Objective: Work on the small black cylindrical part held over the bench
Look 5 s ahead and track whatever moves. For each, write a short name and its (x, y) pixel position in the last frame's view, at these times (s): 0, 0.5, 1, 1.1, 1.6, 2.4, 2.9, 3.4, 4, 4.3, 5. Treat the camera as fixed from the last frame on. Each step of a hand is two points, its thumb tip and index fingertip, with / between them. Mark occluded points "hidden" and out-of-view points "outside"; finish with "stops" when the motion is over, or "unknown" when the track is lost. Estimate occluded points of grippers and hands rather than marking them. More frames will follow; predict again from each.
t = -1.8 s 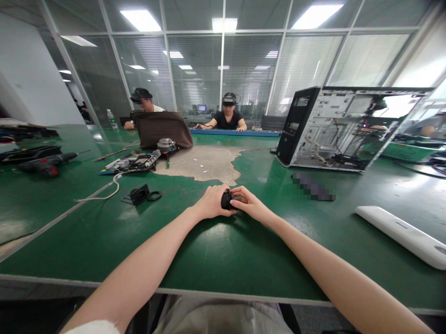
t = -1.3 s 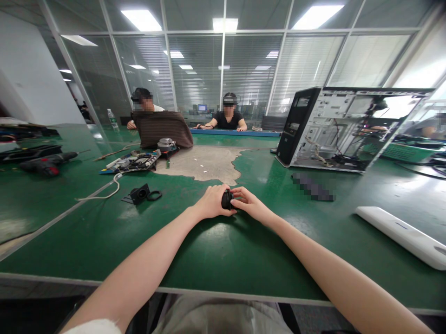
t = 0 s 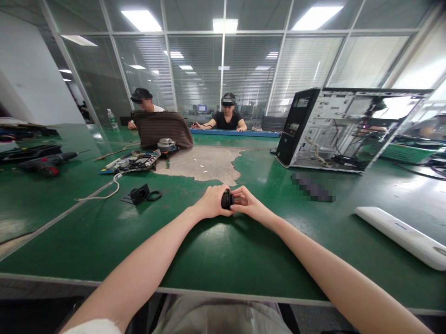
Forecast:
right hand: (233, 208)/(234, 196) (233, 202)/(232, 194) (232, 202)/(232, 194) (232, 204)/(232, 194) (233, 203)/(232, 194) (234, 205)/(234, 196) (233, 209)/(234, 196) (233, 203)/(232, 194) (236, 200)/(235, 195) (232, 204)/(233, 197) (232, 197)/(232, 197)

